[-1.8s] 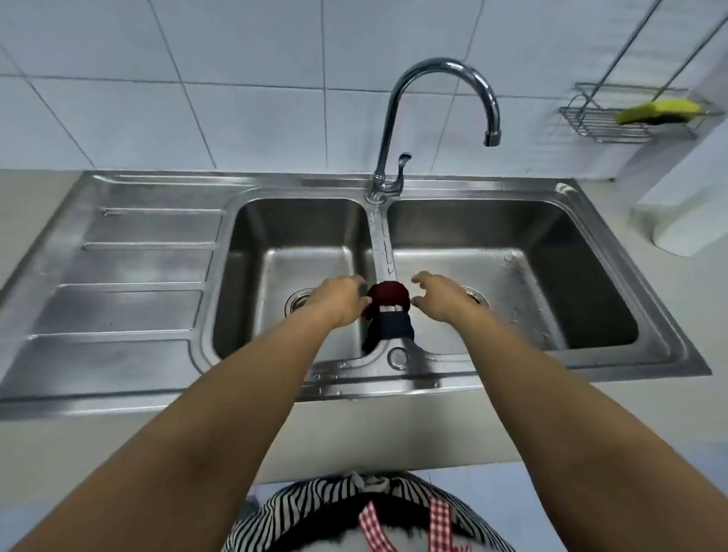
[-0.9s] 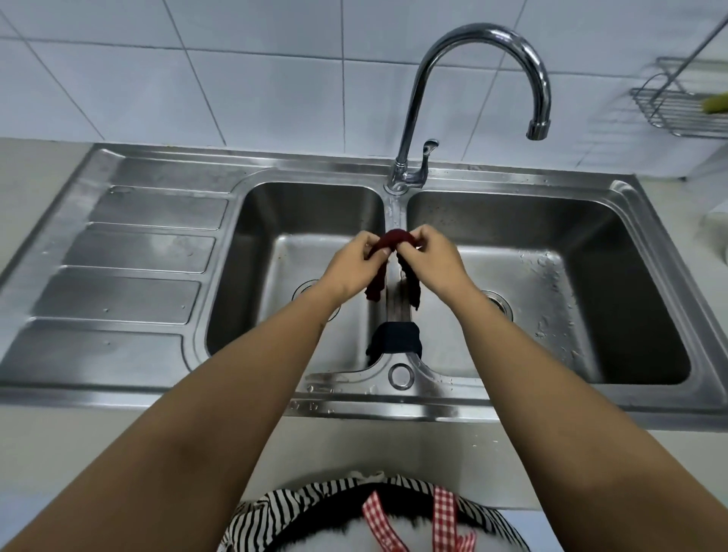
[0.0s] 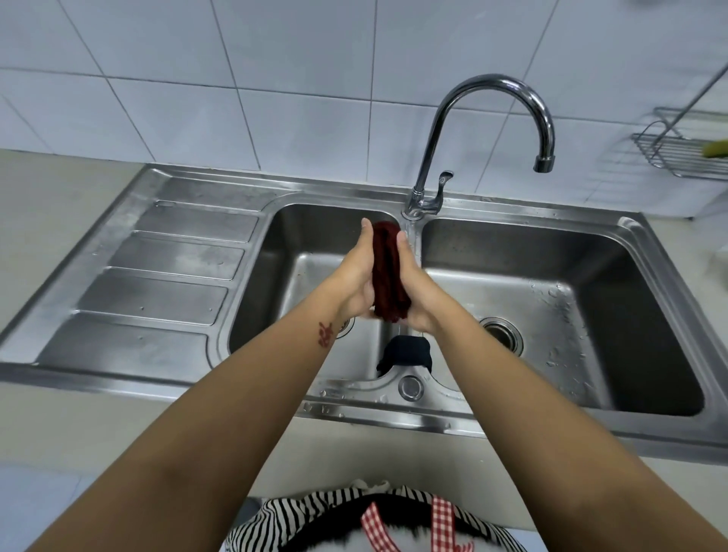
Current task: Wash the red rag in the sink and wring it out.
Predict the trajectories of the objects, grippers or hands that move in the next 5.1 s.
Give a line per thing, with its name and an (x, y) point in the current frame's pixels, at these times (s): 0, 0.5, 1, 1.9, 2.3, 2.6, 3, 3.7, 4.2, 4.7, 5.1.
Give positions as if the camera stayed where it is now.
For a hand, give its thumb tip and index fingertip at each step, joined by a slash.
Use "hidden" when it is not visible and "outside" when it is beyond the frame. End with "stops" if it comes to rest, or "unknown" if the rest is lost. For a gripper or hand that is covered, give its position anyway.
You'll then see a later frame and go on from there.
red rag: (388, 271) (380, 271) (347, 246) (344, 273) (344, 244) (337, 258) (347, 246) (349, 261) (352, 246) (351, 228) (343, 257)
left hand: (369, 218)/(406, 249) (349, 289)/(356, 238) (331, 239)/(347, 225) (348, 303)/(329, 293) (356, 274)/(339, 268) (318, 261)/(322, 240) (318, 232)/(328, 219) (329, 270)/(327, 267) (363, 275)/(338, 272) (366, 253)/(342, 255) (327, 261)/(338, 248)
right hand: (394, 231)/(370, 259) (364, 267)/(365, 274) (331, 269)/(345, 274) (352, 259)/(358, 259) (356, 242)/(362, 233) (324, 259)/(332, 271) (331, 253)/(330, 258) (362, 267)/(369, 265) (359, 236)/(365, 234) (363, 229)/(361, 223) (334, 265)/(351, 283)

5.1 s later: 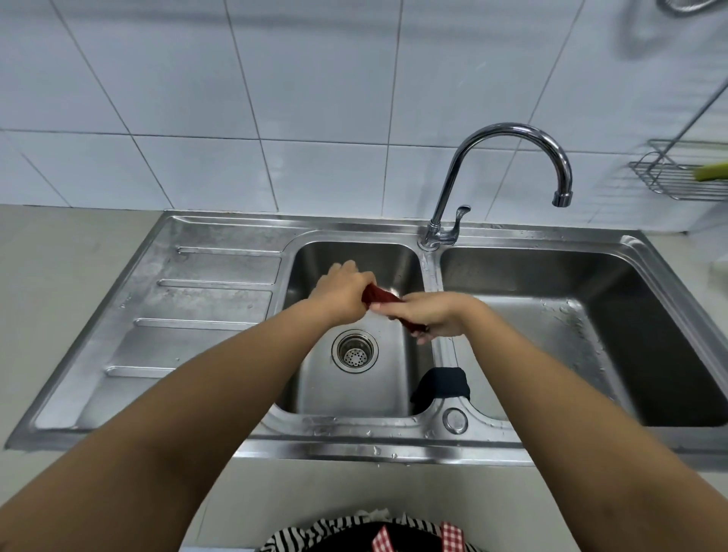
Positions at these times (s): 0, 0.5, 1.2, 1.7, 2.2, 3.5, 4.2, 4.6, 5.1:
red rag: (382, 297) (387, 287) (391, 295) (392, 279) (390, 260) (414, 292) (376, 261) (365, 290) (364, 269)
left hand: (364, 301)/(372, 287) (360, 271)/(372, 262) (377, 305)/(374, 305) (406, 307)/(386, 304) (412, 285)/(385, 289) (397, 270)/(390, 257) (374, 228)/(381, 222) (388, 238)/(380, 228) (326, 210)/(329, 208)
right hand: (376, 306)/(392, 322) (378, 309)/(381, 311) (405, 286)/(408, 281) (398, 269)/(400, 268) (390, 253)/(392, 249) (395, 225)/(402, 244) (391, 227)/(383, 241) (397, 231)/(397, 244) (394, 237)/(404, 241)

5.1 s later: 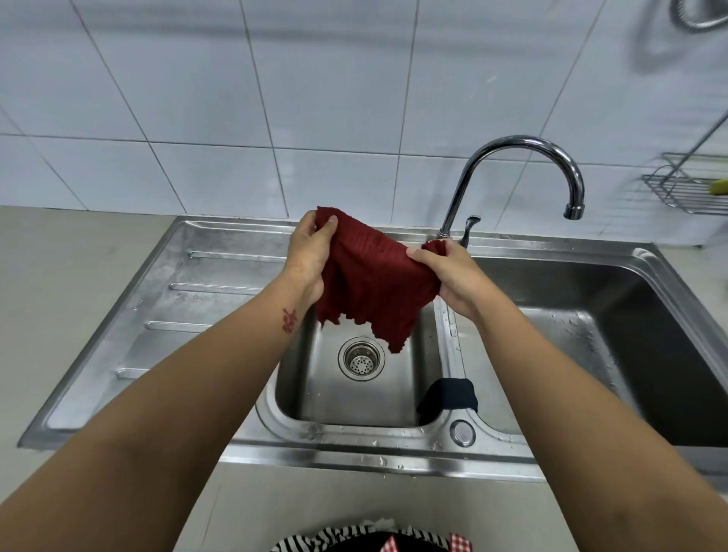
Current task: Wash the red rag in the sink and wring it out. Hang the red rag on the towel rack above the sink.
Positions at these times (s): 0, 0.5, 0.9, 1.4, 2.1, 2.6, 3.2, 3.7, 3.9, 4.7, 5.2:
red rag: (373, 278) (368, 281) (372, 256) (375, 257) (372, 242) (313, 186) (205, 101) outside outside outside outside
left hand: (337, 219)/(340, 217) (323, 211)/(328, 216) (290, 189)/(290, 188) (308, 205)/(302, 208) (281, 185)/(277, 190) (195, 118)/(196, 122) outside outside outside outside outside
right hand: (405, 247)/(414, 251) (439, 258)/(446, 262) (467, 223)/(464, 221) (470, 219)/(472, 222) (464, 196)/(471, 213) (418, 131)/(415, 146) (317, 7)/(306, 29) outside outside outside outside

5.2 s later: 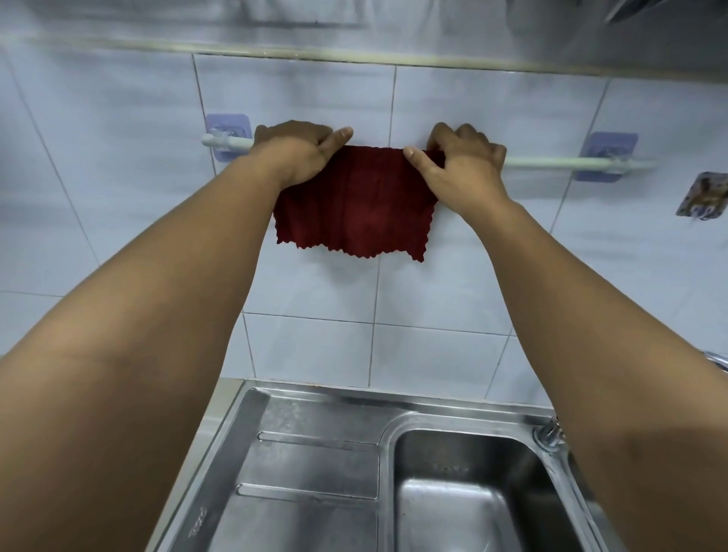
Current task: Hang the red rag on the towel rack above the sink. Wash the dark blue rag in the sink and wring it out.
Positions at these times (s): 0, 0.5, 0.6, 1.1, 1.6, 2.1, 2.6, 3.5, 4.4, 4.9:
red rag: (358, 200) (365, 202) (366, 201) (357, 198) (335, 195) (333, 194) (331, 196) (326, 200) (328, 198) (331, 240)
left hand: (348, 130)/(321, 155) (342, 132)/(310, 145) (339, 133)/(309, 134) (291, 146)/(286, 135) (261, 159)/(251, 128) (258, 211)/(254, 221) (259, 218)/(261, 224) (217, 230)/(224, 240) (227, 253)/(235, 258) (317, 382)/(312, 388)
right hand: (411, 146)/(433, 150) (411, 139)/(429, 157) (411, 141)/(431, 155) (425, 172)/(437, 151) (414, 182)/(422, 151) (409, 235)/(412, 234) (377, 224)/(404, 233) (420, 250)/(423, 268) (423, 277)/(417, 281) (462, 410)/(460, 417)

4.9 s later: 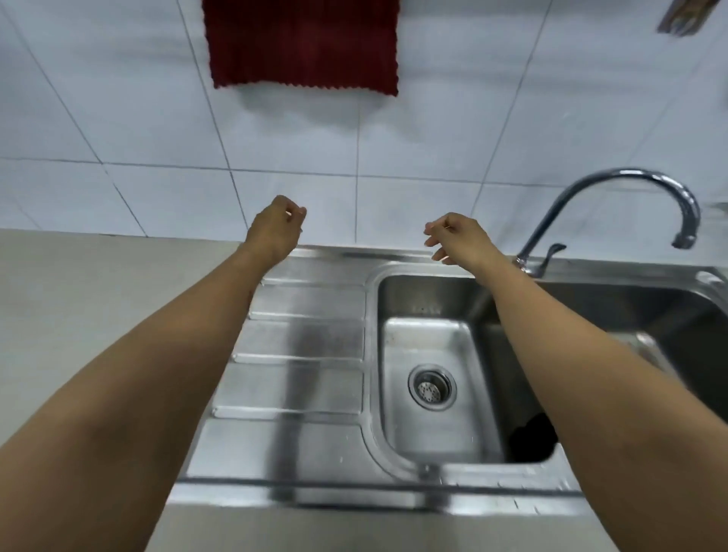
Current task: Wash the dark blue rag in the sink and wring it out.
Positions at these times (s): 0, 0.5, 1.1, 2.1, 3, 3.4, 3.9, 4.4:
dark blue rag: (532, 438) (532, 438) (538, 414) (508, 326) (513, 326) (509, 313) (486, 337) (489, 332)
left hand: (307, 214)/(304, 223) (448, 357)/(439, 364) (529, 406)/(521, 394) (519, 285)/(521, 293) (482, 338)/(486, 298) (510, 311)/(509, 295) (500, 352)/(489, 343) (531, 366)/(525, 360)
right hand: (434, 231)/(432, 241) (530, 380)/(533, 371) (566, 410)/(562, 402) (528, 286)/(539, 284) (522, 326)/(533, 334) (541, 331)/(553, 342) (523, 365)/(538, 365) (511, 326)/(510, 318)

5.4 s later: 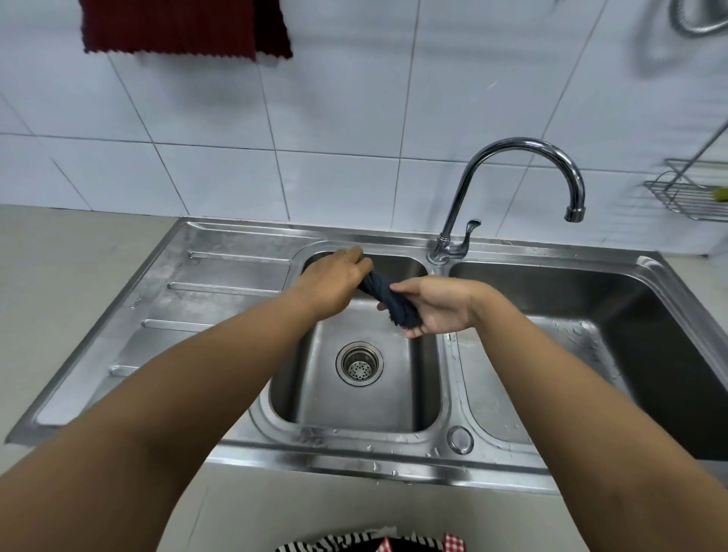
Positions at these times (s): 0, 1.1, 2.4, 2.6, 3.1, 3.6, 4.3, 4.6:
dark blue rag: (388, 298) (391, 298) (377, 296) (375, 298) (379, 271) (385, 298) (398, 282) (397, 271)
left hand: (345, 277)/(361, 267) (368, 306)/(365, 304) (353, 289)/(354, 275) (345, 287)/(349, 274) (353, 258)/(364, 251) (366, 299)/(366, 298) (410, 308)/(392, 303) (411, 297)/(389, 297)
right hand: (386, 287)/(377, 303) (401, 302)/(407, 297) (369, 295)/(376, 312) (379, 292)/(368, 310) (365, 299)/(391, 299) (395, 310)/(402, 306) (398, 272)/(405, 267) (398, 264)/(402, 259)

